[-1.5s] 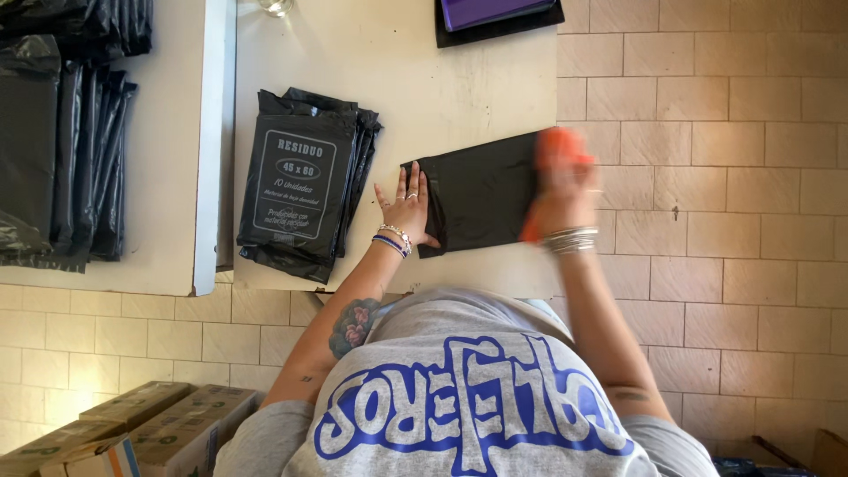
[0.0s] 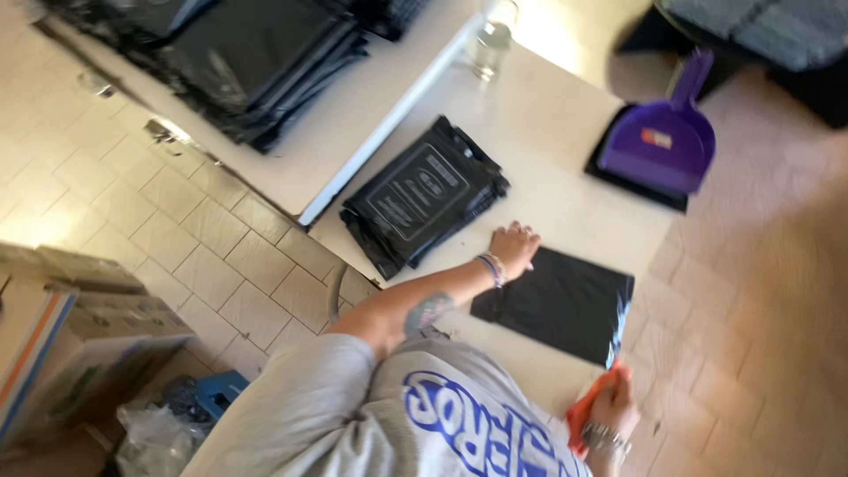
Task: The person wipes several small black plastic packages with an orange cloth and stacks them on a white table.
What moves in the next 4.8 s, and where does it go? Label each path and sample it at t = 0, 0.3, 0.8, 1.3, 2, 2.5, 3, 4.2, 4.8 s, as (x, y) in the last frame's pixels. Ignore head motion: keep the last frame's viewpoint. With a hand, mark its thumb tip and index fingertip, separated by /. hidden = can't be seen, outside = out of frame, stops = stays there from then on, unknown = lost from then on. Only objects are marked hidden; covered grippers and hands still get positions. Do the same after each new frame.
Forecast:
orange cloth: (594, 404) (576, 399) (591, 383) (589, 378) (552, 315) (555, 267) (591, 295) (697, 369) (547, 281)
black plastic package: (553, 302) (553, 307) (430, 117) (264, 36) (250, 59) stops
black plastic package: (417, 196) (417, 196) (417, 196) (417, 196) (417, 196) (417, 196) (422, 191) (561, 308) (561, 308)
left hand: (532, 265)/(533, 244) (552, 262)/(537, 245) (361, 86)/(363, 96) (307, 98)/(260, 47) (370, 148)/(366, 141) (376, 209)/(360, 189) (377, 206)/(360, 194) (520, 239)/(521, 219) (496, 254)/(510, 241)
right hand: (613, 376)/(620, 363) (588, 373)/(603, 363) (591, 375)/(609, 350) (595, 373)/(608, 350) (550, 325)/(543, 297) (542, 279)/(543, 240) (584, 286)/(582, 259) (715, 373)/(726, 339) (522, 283)/(509, 255)

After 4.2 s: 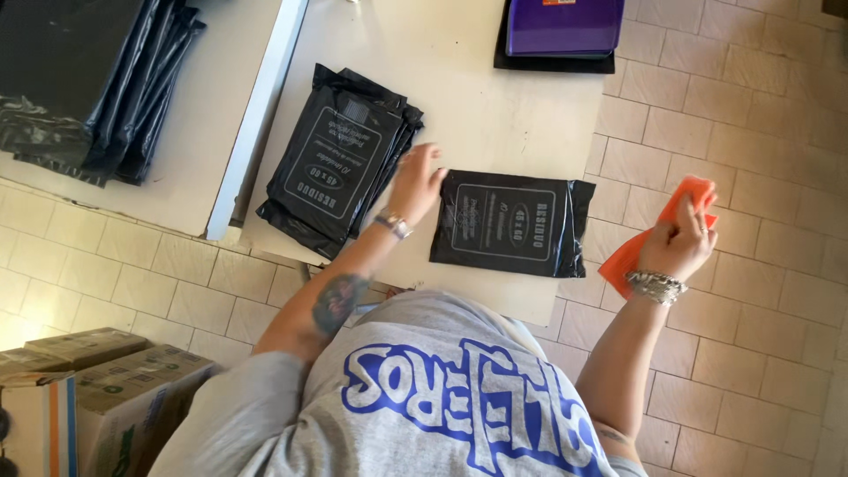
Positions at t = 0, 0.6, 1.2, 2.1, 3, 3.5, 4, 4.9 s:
orange cloth: (659, 236) (491, 202) (524, 246) (496, 273) (554, 218) (585, 242) (587, 325) (666, 243)
black plastic package: (510, 224) (510, 224) (510, 224) (510, 224) (510, 224) (510, 224) (512, 231) (558, 138)
left hand: (446, 170)/(439, 148) (433, 193)/(442, 174) (440, 212)/(451, 183) (434, 203)/(445, 177) (440, 260)/(457, 184) (444, 259)/(457, 185) (475, 195)/(463, 178) (566, 71)/(542, 73)
right hand: (677, 233)/(679, 195) (467, 213)/(444, 190) (502, 250)/(477, 229) (472, 280)/(445, 277) (536, 218)/(531, 182) (581, 226)/(582, 194) (603, 309)/(607, 288) (679, 216)/(691, 225)

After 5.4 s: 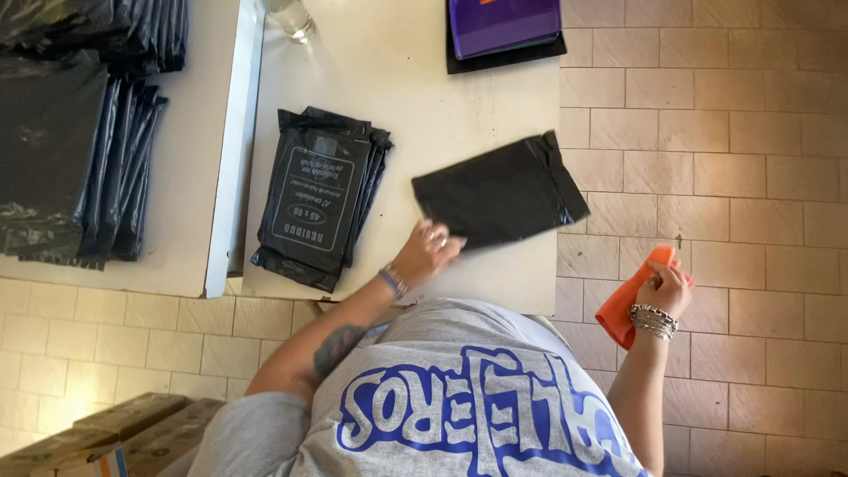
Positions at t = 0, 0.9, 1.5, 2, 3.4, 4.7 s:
orange cloth: (639, 294) (478, 195) (591, 177) (473, 226) (529, 180) (534, 244)
left hand: (462, 253)/(464, 243) (442, 265)/(412, 194) (440, 246)/(409, 191) (411, 224)/(410, 178) (462, 260)/(441, 194) (459, 271)/(448, 233)
right hand: (661, 282)/(649, 263) (474, 201)/(455, 162) (592, 178)/(587, 125) (443, 239)/(419, 224) (520, 180)/(517, 138) (533, 229)/(502, 212)

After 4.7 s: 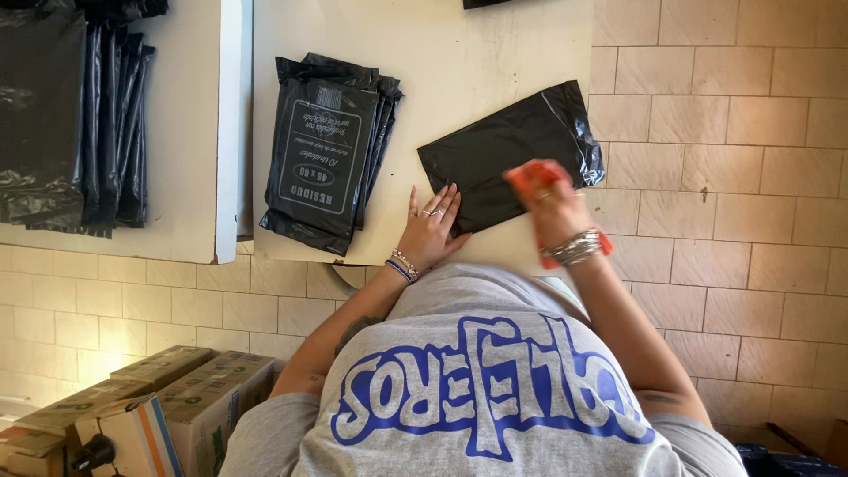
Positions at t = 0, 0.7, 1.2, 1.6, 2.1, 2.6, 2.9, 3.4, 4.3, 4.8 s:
orange cloth: (554, 205) (556, 259) (589, 166) (570, 166) (570, 160) (572, 167) (573, 172) (472, 214) (649, 212) (635, 231)
black plastic package: (510, 156) (521, 147) (450, 97) outside outside (3, 137) (30, 172) stops
black plastic package: (319, 155) (319, 155) (319, 155) (319, 155) (319, 155) (319, 155) (319, 155) (319, 155) (339, 140) (505, 186)
left hand: (472, 234)/(461, 194) (486, 181)/(484, 173) (270, 137)/(282, 131) outside (49, 160)/outside (42, 175)/(22, 173) (30, 192)/(22, 186) (306, 182)/(279, 179) (333, 182)/(297, 181) (459, 147)/(443, 104)
right hand: (553, 189)/(520, 171) (529, 244)/(508, 237) (580, 147)/(577, 115) (556, 175)/(552, 124) (556, 164)/(552, 124) (553, 169)/(548, 123) (555, 169)/(547, 124) (463, 217)/(433, 209) (664, 194)/(650, 171) (644, 220)/(633, 198)

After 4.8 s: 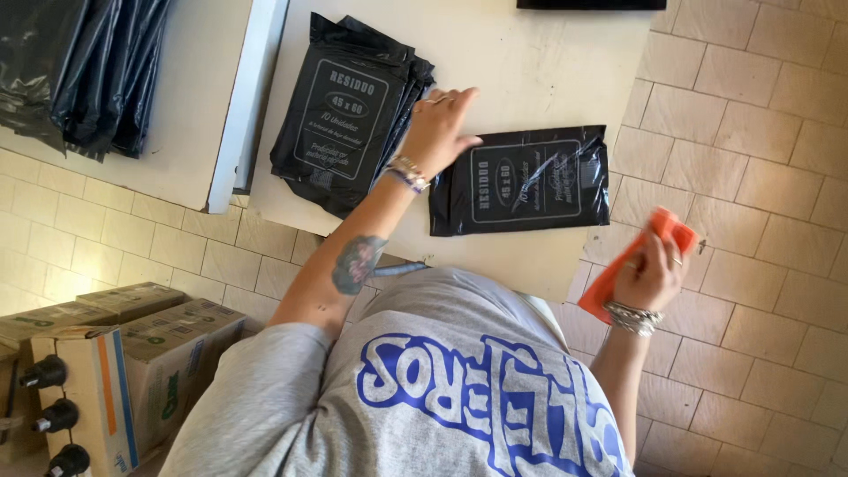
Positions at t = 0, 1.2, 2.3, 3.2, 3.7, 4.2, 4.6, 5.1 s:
orange cloth: (639, 265) (503, 245) (595, 196) (517, 232) (516, 214) (614, 195) (574, 201) (490, 201)
left hand: (480, 141)/(475, 93) (433, 178)/(436, 149) (451, 242)/(471, 160) (458, 221)/(472, 146) (472, 243)/(479, 151) (473, 244)/(481, 156) (436, 153)/(450, 121) (431, 160)/(455, 128)
right hand: (650, 256)/(645, 231) (472, 252)/(451, 246) (590, 195)/(597, 156) (489, 219)/(472, 207) (488, 200)/(472, 171) (615, 192)/(618, 158) (568, 164)/(542, 157) (468, 185)/(447, 170)

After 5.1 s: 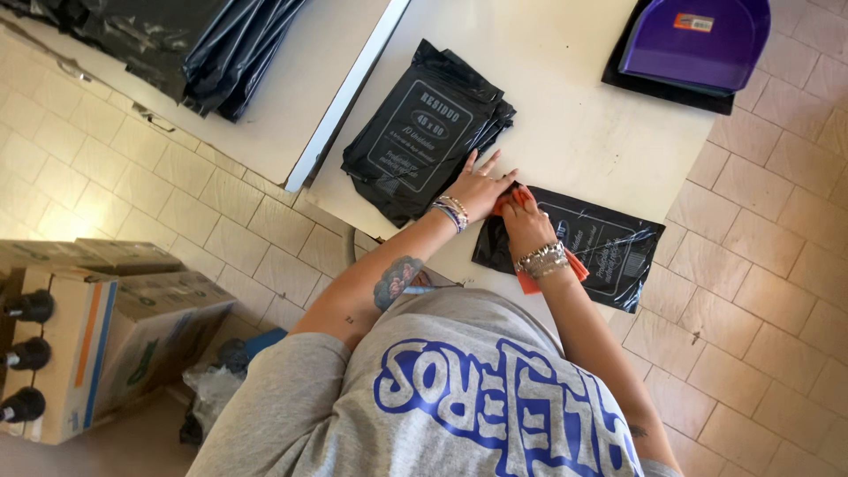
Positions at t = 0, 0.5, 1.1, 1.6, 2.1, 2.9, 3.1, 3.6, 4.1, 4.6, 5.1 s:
orange cloth: (537, 245) (534, 280) (682, 399) (578, 312) (621, 218) (558, 214) (543, 209) (564, 269) (561, 217) (583, 199) (678, 195)
black plastic package: (572, 246) (572, 246) (572, 237) (598, 225) (642, 152) (578, 197) stops
left hand: (489, 194)/(518, 172) (514, 216)/(512, 173) (518, 213)/(520, 174) (578, 178)/(571, 156) (628, 153)/(631, 139) (480, 199)/(488, 174) (479, 201)/(483, 172) (494, 217)/(484, 177) (521, 243)/(515, 178) (530, 249)/(513, 180) (532, 250)/(514, 180)
right hand: (519, 226)/(504, 207) (498, 277)/(482, 268) (677, 365)/(675, 347) (543, 298)/(535, 281) (598, 202)/(612, 177) (513, 192)/(508, 187) (494, 202)/(484, 189) (530, 277)/(509, 273) (523, 227)/(522, 190) (556, 205)/(545, 170) (665, 195)/(676, 155)

